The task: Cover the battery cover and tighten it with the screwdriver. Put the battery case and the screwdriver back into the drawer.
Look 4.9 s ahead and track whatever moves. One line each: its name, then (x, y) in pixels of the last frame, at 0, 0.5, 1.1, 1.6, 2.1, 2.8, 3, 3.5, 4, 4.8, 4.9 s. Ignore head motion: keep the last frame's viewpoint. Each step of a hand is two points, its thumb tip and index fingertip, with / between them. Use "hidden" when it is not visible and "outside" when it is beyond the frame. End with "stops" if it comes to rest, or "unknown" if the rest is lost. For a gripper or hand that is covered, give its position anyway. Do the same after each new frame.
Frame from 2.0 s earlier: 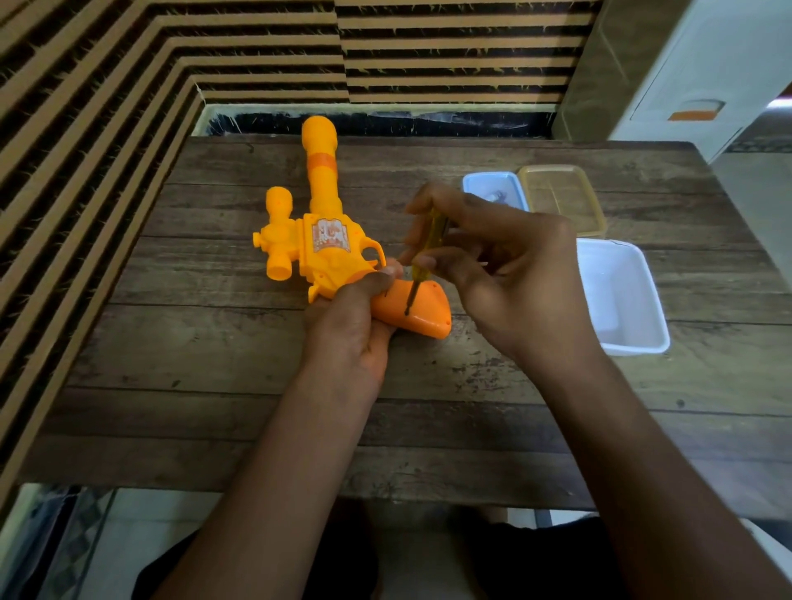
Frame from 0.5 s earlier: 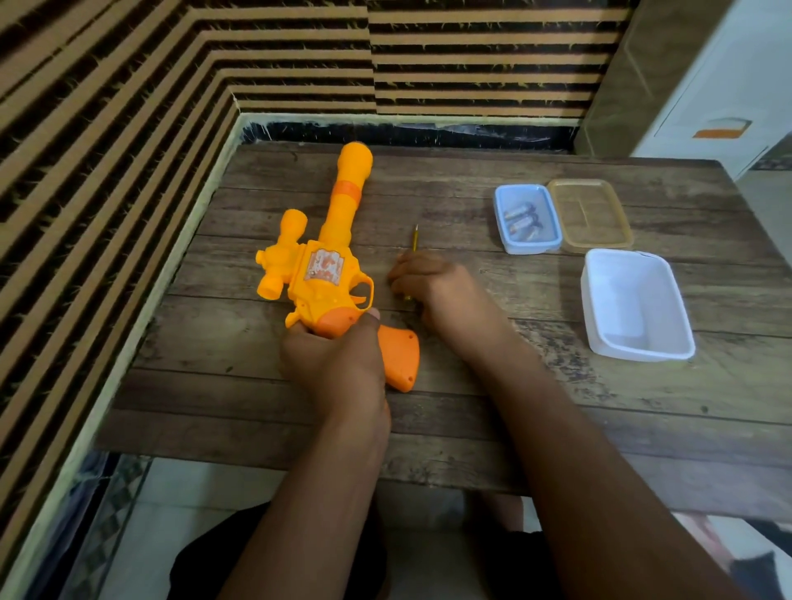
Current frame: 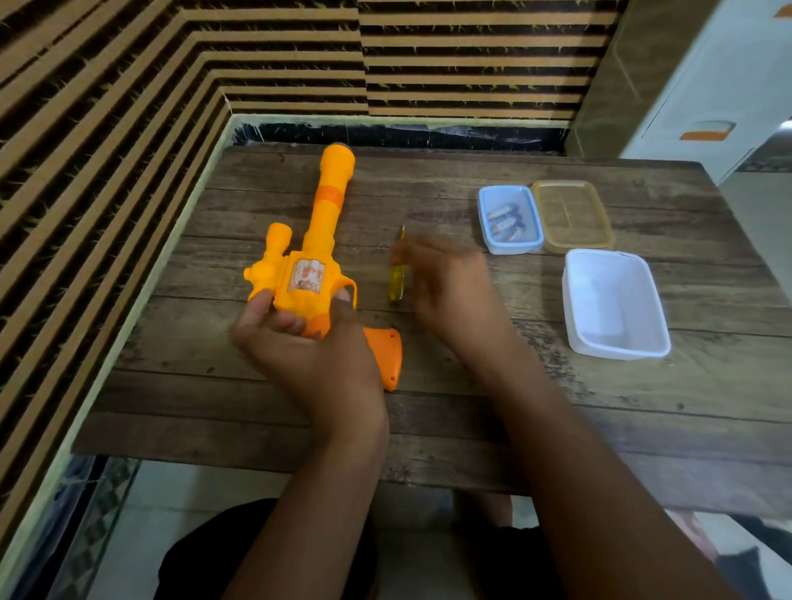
yellow screwdriver: (397, 270) (397, 270) (397, 270) (397, 270) (397, 270) (397, 270) (397, 270) (397, 270) (397, 270) (406, 243) (421, 255)
white plastic container: (615, 304) (615, 304) (575, 314) (547, 311) (546, 306) (553, 310) (553, 308) (529, 278) (518, 276) (537, 270) (536, 272)
translucent beige lid: (572, 214) (572, 214) (572, 214) (582, 242) (588, 240) (528, 300) (528, 304) (499, 279) (492, 283) (507, 279) (505, 281)
left hand: (345, 291)/(266, 290) (506, 245)/(503, 235) (503, 293)/(501, 276) (483, 288)/(479, 274) (479, 285)/(477, 272) (489, 263)/(486, 273) (494, 287)/(487, 273) (461, 223)/(472, 247) (451, 223)/(473, 271) (410, 288)/(408, 275) (413, 284)/(410, 276)
right hand: (428, 278)/(396, 259) (607, 234)/(596, 218) (599, 249)/(583, 242) (568, 281)/(580, 293) (567, 257)/(617, 247) (533, 289)/(573, 273) (550, 303)/(571, 286) (518, 268)/(538, 256) (540, 207)/(524, 283) (551, 215)/(560, 282) (548, 216)/(557, 284)

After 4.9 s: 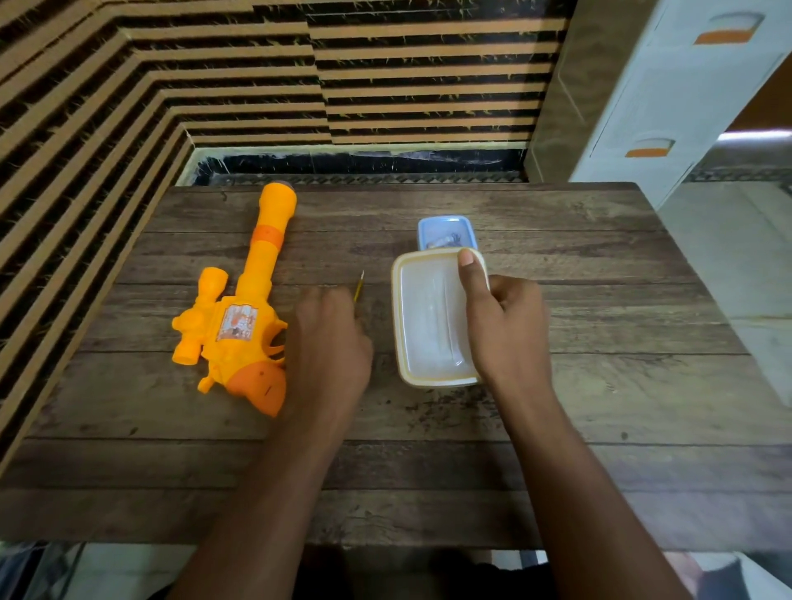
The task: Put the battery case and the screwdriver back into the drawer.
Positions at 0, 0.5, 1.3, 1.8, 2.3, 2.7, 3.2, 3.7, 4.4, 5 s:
yellow screwdriver: (358, 292) (354, 271) (323, 256) (321, 131) hidden hidden hidden hidden hidden outside
white plastic container: (438, 320) (430, 315) (398, 261) (400, 136) hidden hidden hidden hidden hidden outside
translucent beige lid: (438, 317) (431, 310) (398, 256) (400, 134) hidden hidden hidden hidden hidden outside
blue battery case: (447, 234) (447, 234) (461, 247) (496, 155) hidden hidden hidden hidden hidden outside
left hand: (351, 323)/(348, 315) (362, 286)/(372, 285) (375, 239)/(361, 259) (374, 132)/(368, 138) unknown
right hand: (472, 250)/(486, 319) (466, 245)/(483, 316) (456, 229)/(482, 271) (523, 163)/(537, 190) unknown

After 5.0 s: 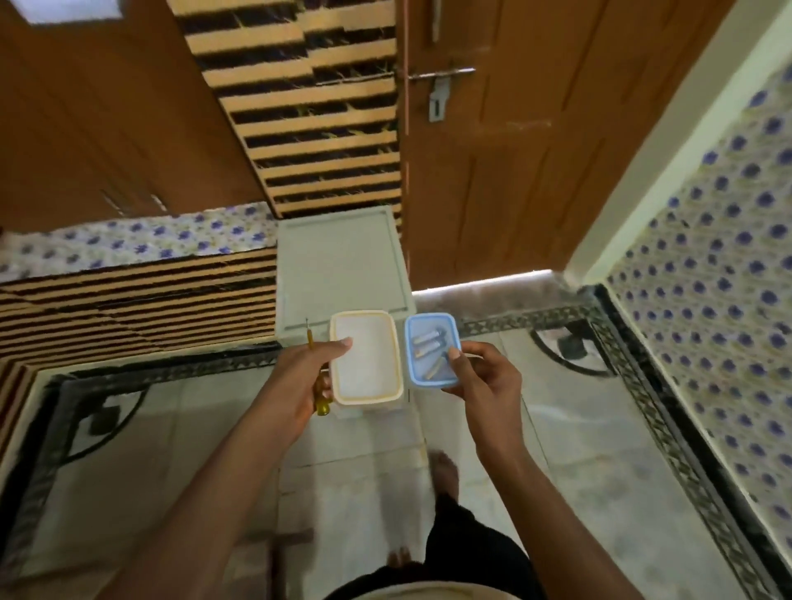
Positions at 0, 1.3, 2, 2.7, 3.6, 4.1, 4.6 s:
yellow screwdriver: (316, 369) (306, 292) (300, 288) (298, 299) stops
white plastic container: (365, 360) (333, 286) stops
translucent beige lid: (365, 356) (333, 284) stops
blue battery case: (433, 349) (372, 277) stops
white ribbed cabinet flap with orange handle: (324, 346) (324, 346) (324, 346) (324, 346) (355, 349) (356, 373) (346, 338)
left hand: (352, 343)/(346, 357) (323, 279)/(317, 288) (297, 296)/(293, 294) (292, 328)/(280, 315) (286, 332)/(277, 317) (288, 336)/(281, 318) (283, 339)/(282, 321)
right hand: (457, 353)/(451, 349) (381, 278)/(384, 280) (381, 277)/(388, 284) (375, 347)/(375, 341) (363, 392)/(360, 364) (384, 435)/(372, 414) (359, 353)/(361, 340)

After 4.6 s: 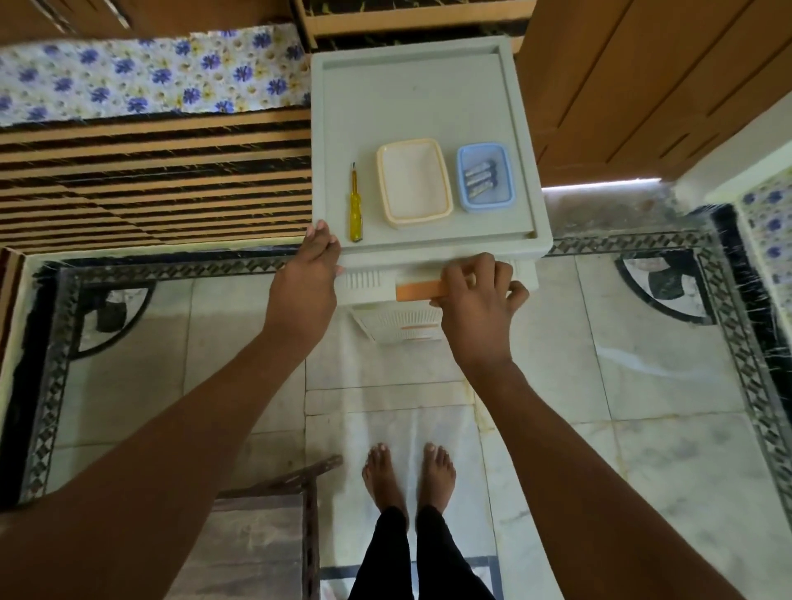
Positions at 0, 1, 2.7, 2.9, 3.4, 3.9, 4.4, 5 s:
yellow screwdriver: (354, 207) (354, 207) (354, 207) (354, 207) (354, 207) (393, 286) (379, 309) hidden
white plastic container: (413, 184) (440, 214) (420, 294) hidden hidden hidden hidden hidden
translucent beige lid: (413, 181) (441, 210) (420, 291) hidden hidden hidden hidden hidden
blue battery case: (484, 176) (518, 223) (466, 292) (466, 292) hidden hidden hidden hidden
left hand: (329, 272)/(327, 240) (405, 229)/(404, 232) (398, 306)/(397, 304) (417, 335)/(421, 330) (365, 215)/(345, 205) (385, 301)/(382, 298) (374, 313)/(378, 322) unknown
right hand: (446, 305)/(454, 287) (551, 231)/(539, 248) (486, 312)/(486, 311) (481, 318)/(480, 315) (455, 257)/(465, 242) (458, 268)/(469, 238) stops

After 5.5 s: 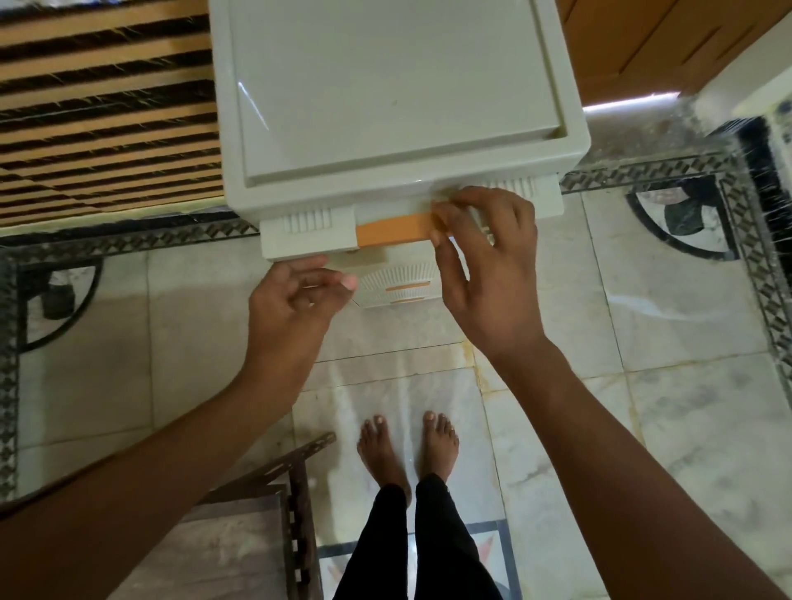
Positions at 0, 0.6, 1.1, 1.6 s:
white ribbed cabinet flap with orange handle: (408, 219) (419, 296) (405, 245) (411, 220)
left hand: (351, 276)/(335, 254) (321, 343)/(303, 334) (349, 296)/(328, 292) (358, 250)/(328, 254)
right hand: (448, 228)/(446, 212) (451, 376)/(472, 392) (424, 324)/(431, 294) (429, 237)/(476, 243)

